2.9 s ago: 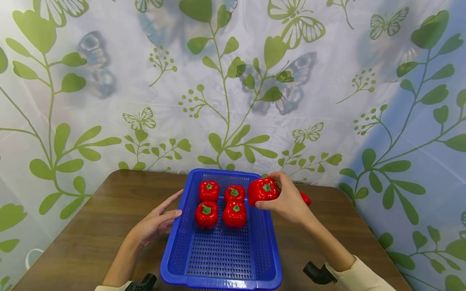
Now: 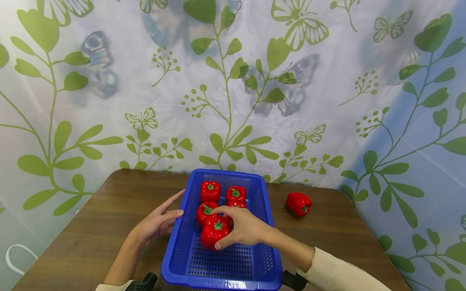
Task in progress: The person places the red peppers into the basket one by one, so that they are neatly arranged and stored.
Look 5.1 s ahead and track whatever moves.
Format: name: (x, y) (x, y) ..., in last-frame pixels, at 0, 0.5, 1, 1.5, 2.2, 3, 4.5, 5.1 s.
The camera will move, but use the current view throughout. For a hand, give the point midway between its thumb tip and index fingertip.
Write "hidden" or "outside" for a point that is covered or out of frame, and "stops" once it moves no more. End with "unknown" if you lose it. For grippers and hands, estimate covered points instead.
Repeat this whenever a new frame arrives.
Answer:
red bell pepper: (216, 232) (211, 240) (209, 243) (206, 243) (203, 242) (206, 245) stops
right hand: (215, 230) (211, 240) (212, 244) (207, 242) (207, 242) (232, 225) (302, 188) (309, 194)

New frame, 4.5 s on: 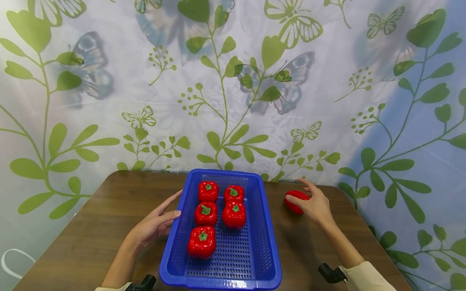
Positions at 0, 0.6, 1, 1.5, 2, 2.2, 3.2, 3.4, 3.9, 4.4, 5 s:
red bell pepper: (296, 201) (296, 201) (297, 203) (297, 202) (297, 201) (297, 201) (300, 203) (301, 202) (299, 198) (291, 198) (275, 193)
right hand: (298, 187) (306, 193) (306, 197) (305, 202) (305, 202) (305, 202) (308, 201) (308, 200) (305, 193) (294, 190) (277, 188)

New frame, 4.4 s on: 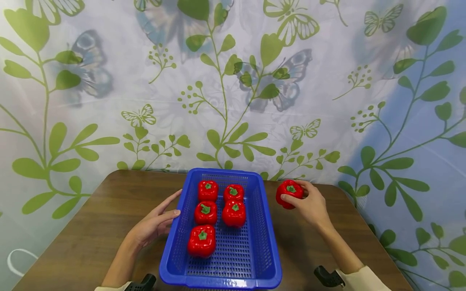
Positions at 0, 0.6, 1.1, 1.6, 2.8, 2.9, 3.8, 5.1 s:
red bell pepper: (290, 194) (274, 190) (253, 202) (242, 216) (231, 232) (231, 232) (231, 236) (233, 237)
right hand: (293, 187) (276, 185) (253, 199) (241, 214) (231, 233) stops

